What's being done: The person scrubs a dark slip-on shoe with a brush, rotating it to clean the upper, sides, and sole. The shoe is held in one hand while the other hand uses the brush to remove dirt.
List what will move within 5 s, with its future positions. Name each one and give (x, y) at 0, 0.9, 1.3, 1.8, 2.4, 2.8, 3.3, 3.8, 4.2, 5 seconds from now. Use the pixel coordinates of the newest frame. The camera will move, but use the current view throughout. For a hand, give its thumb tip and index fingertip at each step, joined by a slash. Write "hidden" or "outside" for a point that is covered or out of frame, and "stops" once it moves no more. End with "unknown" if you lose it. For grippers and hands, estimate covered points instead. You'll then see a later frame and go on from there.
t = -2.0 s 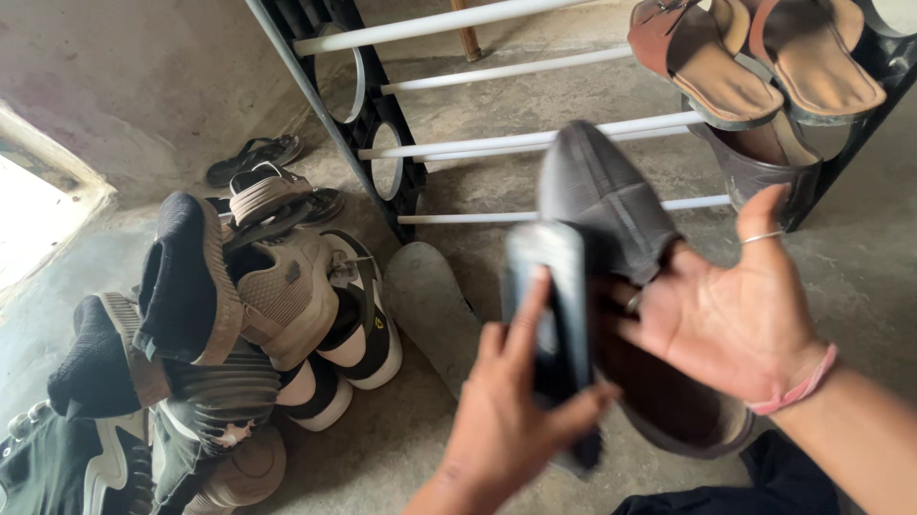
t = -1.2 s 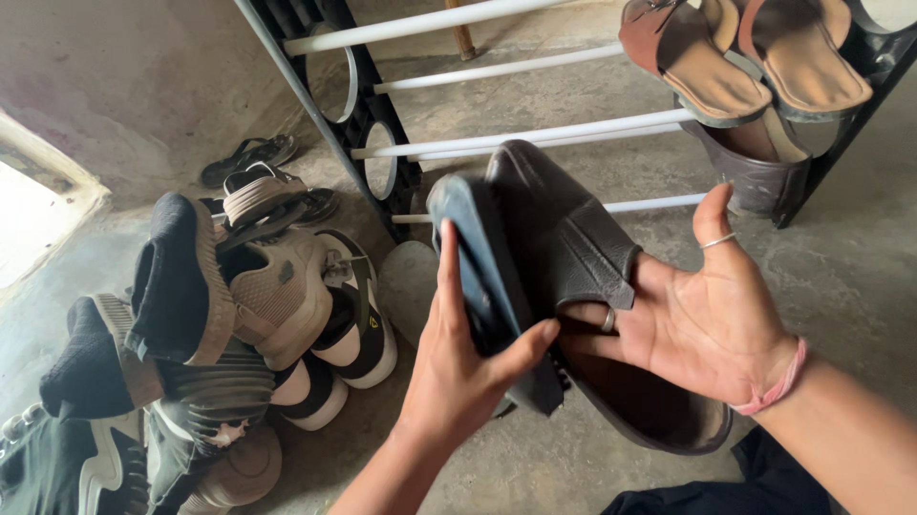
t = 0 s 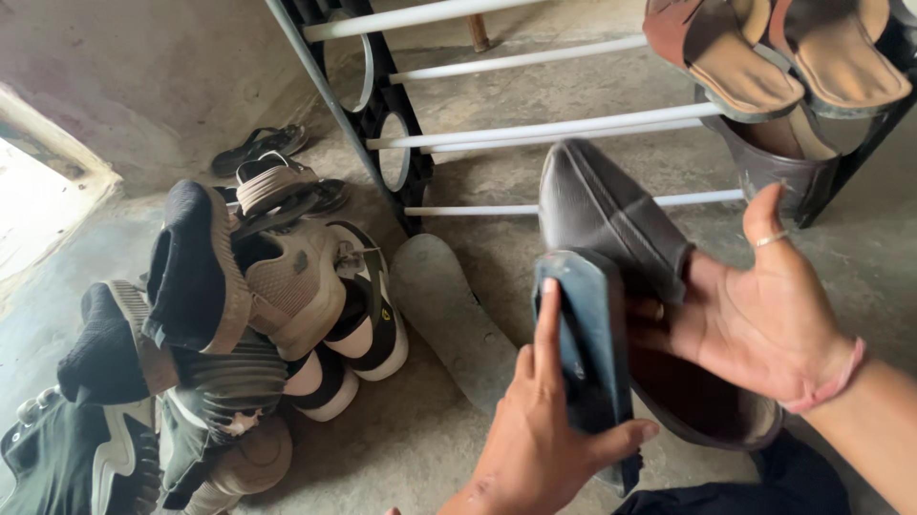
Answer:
dark brown slip-on shoe: (652, 298) (634, 299) (626, 310) (631, 305) (644, 293) (638, 305) (642, 299) (644, 311) (643, 311) (620, 330)
dark blue shoe brush: (587, 365) (560, 341) (524, 318) (539, 328) (570, 352) (553, 344) (581, 355) (580, 359) (606, 371) (512, 297)
left hand: (630, 433)/(520, 283) (626, 406)/(505, 258) (593, 369)/(461, 244) (610, 383)/(484, 251) (623, 402)/(502, 275) (614, 390)/(498, 254) (623, 419)/(530, 268) (612, 430)/(545, 275) (626, 440)/(563, 275) (557, 362)/(485, 236)
right hand: (779, 178)/(610, 236) (757, 192)/(603, 250) (731, 180)/(565, 248) (738, 197)/(588, 255) (767, 186)/(609, 246) (751, 191)/(591, 249) (746, 174)/(579, 242) (731, 186)/(579, 243) (714, 193)/(587, 263) (689, 201)/(548, 265)

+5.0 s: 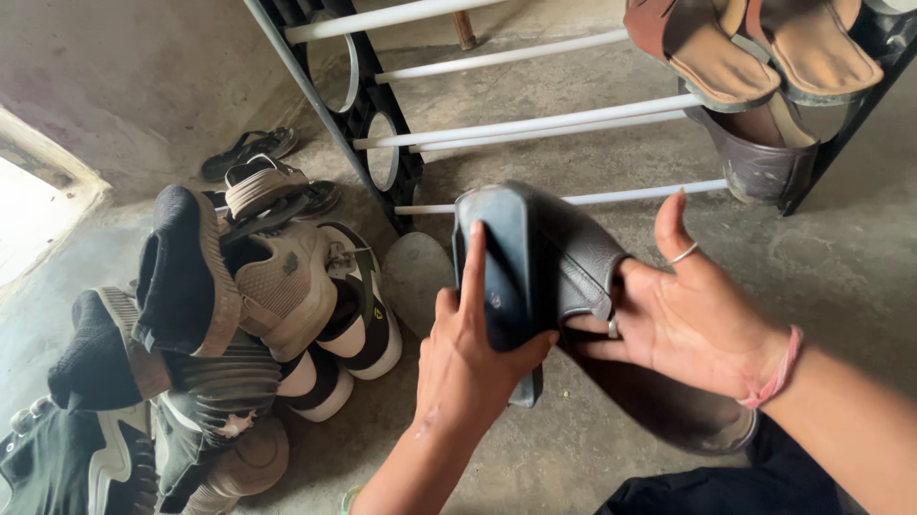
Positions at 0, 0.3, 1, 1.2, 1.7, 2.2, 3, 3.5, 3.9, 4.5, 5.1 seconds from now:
dark brown slip-on shoe: (609, 318) (629, 297) (617, 313) (630, 295) (636, 297) (616, 303) (648, 286) (688, 285) (719, 299) (717, 310) (717, 311)
dark blue shoe brush: (502, 289) (612, 344) (501, 291) (602, 355) (598, 355) (584, 329) (530, 295) (506, 293) (503, 297) (491, 299) (566, 311)
left hand: (549, 352)/(473, 229) (632, 432)/(583, 271) (545, 361)/(481, 228) (618, 439)/(577, 281) (619, 436)/(574, 277) (592, 408)/(557, 260) (591, 341)/(479, 214) (566, 335)/(463, 226) (557, 355)/(502, 224) (521, 356)/(492, 237) (546, 376)/(577, 277)
right hand: (673, 186)/(537, 255) (706, 189)/(585, 249) (686, 188)/(560, 259) (711, 179)/(596, 256) (732, 171)/(582, 255) (709, 178)/(568, 255) (650, 229)/(601, 228) (615, 324)/(612, 311) (628, 340)/(617, 322) (628, 349)/(614, 340) (627, 352)/(590, 330)

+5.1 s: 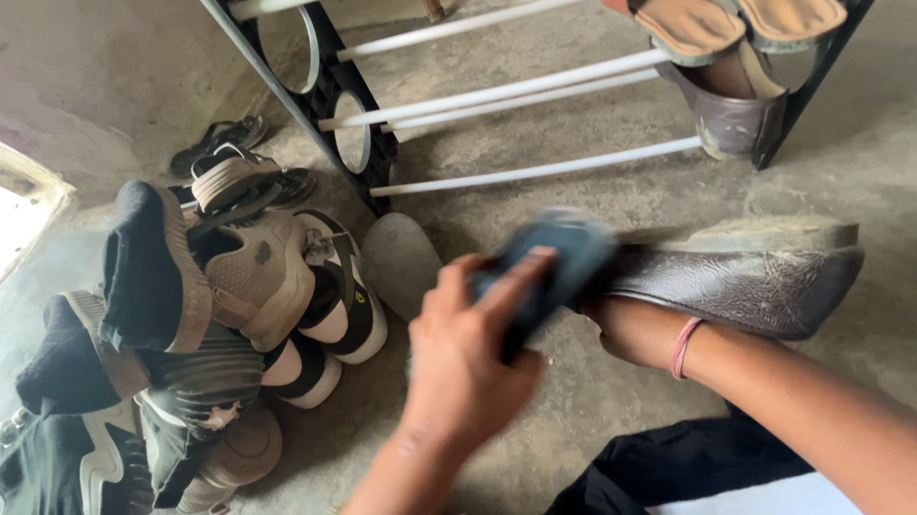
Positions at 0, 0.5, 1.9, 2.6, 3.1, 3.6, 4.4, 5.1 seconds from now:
dark brown slip-on shoe: (695, 278) (691, 281) (693, 277) (684, 277) (683, 276) (683, 275) (677, 270) (690, 279)
dark blue shoe brush: (537, 286) (566, 303) (463, 273) (582, 303) (574, 295) (570, 300) (458, 275) (585, 292)
left hand: (522, 353)/(547, 251) (547, 368)/(580, 262) (477, 318)/(473, 230) (555, 377)/(584, 275) (551, 366)/(572, 261) (552, 371)/(573, 266) (480, 325)/(463, 235) (561, 368)/(597, 265)
right hand: (609, 324)/(572, 306) (606, 325)/(581, 311) (613, 315)/(597, 304) (591, 315)/(588, 306) (585, 308)/(580, 306) (591, 306)/(585, 300) (608, 313)/(601, 304) (609, 313)/(590, 306)

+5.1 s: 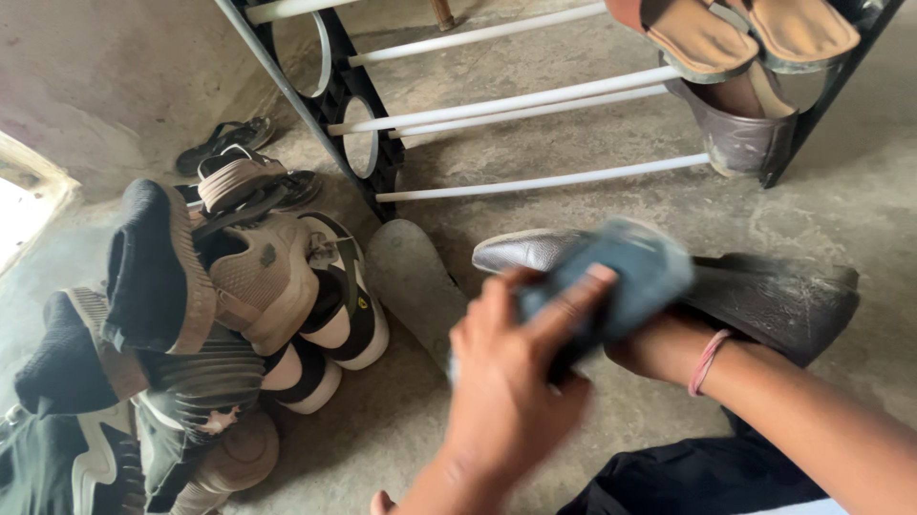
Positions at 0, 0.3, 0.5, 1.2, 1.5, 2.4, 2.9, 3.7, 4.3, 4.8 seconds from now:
dark brown slip-on shoe: (691, 289) (688, 285) (679, 287) (622, 310) (614, 313) (614, 303) (607, 295) (600, 280) (603, 289) (640, 283)
dark blue shoe brush: (587, 302) (483, 283) (568, 293) (542, 275) (489, 270) (466, 257) (486, 264) (462, 238) (480, 271) (452, 268)
left hand: (563, 378)/(600, 275) (491, 342)/(487, 247) (549, 360)/(576, 260) (530, 354)/(542, 252) (501, 341)/(500, 239) (502, 321)/(478, 221) (520, 346)/(495, 248) (536, 284)/(441, 191) (539, 303)/(451, 217) (496, 305)/(447, 220)
right hand: (609, 322)/(590, 315) (612, 330)/(590, 309) (609, 326)/(588, 317) (605, 317)/(561, 265) (599, 326)/(556, 270) (598, 322)/(557, 270) (613, 224)/(579, 233) (686, 153)/(554, 223) (666, 158)/(544, 228) (570, 321)/(558, 318)

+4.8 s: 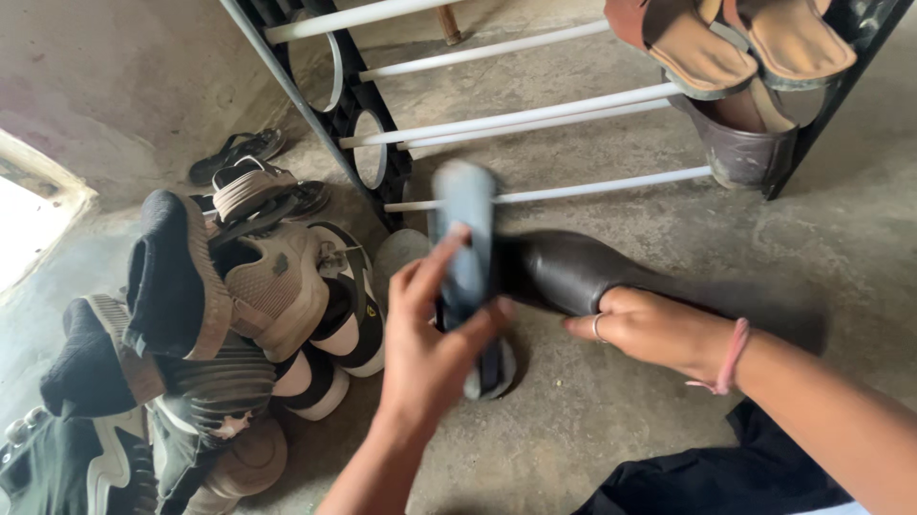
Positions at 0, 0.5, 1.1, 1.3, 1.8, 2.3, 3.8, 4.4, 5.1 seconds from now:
dark brown slip-on shoe: (652, 293) (687, 271) (698, 272) (663, 283) (618, 309) stops
dark blue shoe brush: (467, 275) (518, 288) (524, 288) (460, 303) (484, 336) (496, 352) (615, 332) (586, 310) (504, 314)
left hand: (509, 312)/(463, 227) (522, 357)/(537, 271) (515, 354)/(523, 267) (490, 326)/(459, 249) (510, 334)/(479, 289) (520, 350)/(484, 305) (620, 408)/(615, 318) (605, 383)/(595, 297) (537, 332)/(517, 269)
right hand: (581, 329)/(569, 326) (620, 348)/(615, 352) (618, 337)/(619, 342) (589, 303)/(578, 287) (605, 258)/(584, 258) (589, 298)/(610, 262) (712, 167)/(652, 189) (739, 164)/(649, 190) (759, 151)/(646, 194)

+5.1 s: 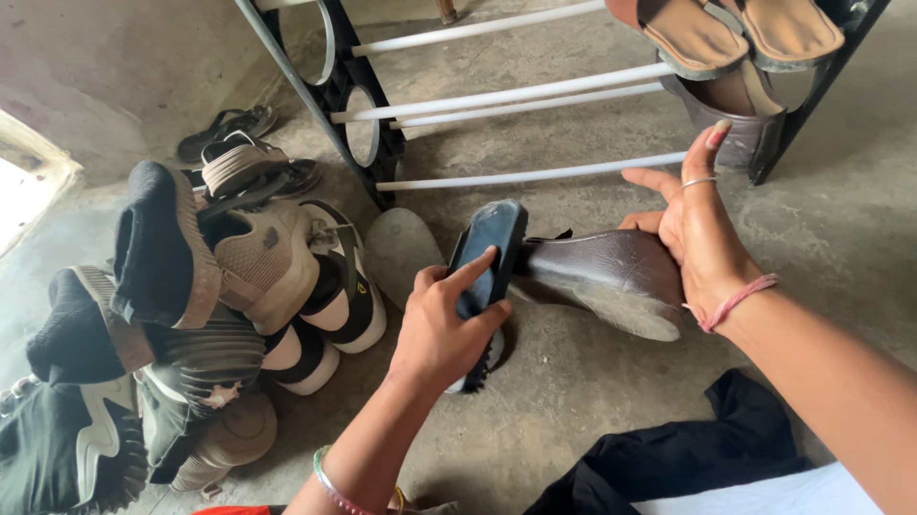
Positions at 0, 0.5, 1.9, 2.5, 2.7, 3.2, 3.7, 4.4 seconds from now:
dark brown slip-on shoe: (590, 279) (591, 278) (583, 280) stops
dark blue shoe brush: (481, 289) (480, 288) (504, 288) (478, 284) (584, 297) (583, 299) (582, 303) (491, 285)
left hand: (513, 306)/(495, 245) (508, 306)/(491, 244) (534, 320)/(519, 247) (504, 300)/(486, 238) (576, 371)/(574, 285) (582, 371)/(586, 280) (585, 377)/(590, 288) (515, 311)/(500, 246)
right hand: (728, 128)/(622, 174) (721, 127)/(617, 176) (708, 135)/(596, 195) (694, 134)/(590, 194) stops

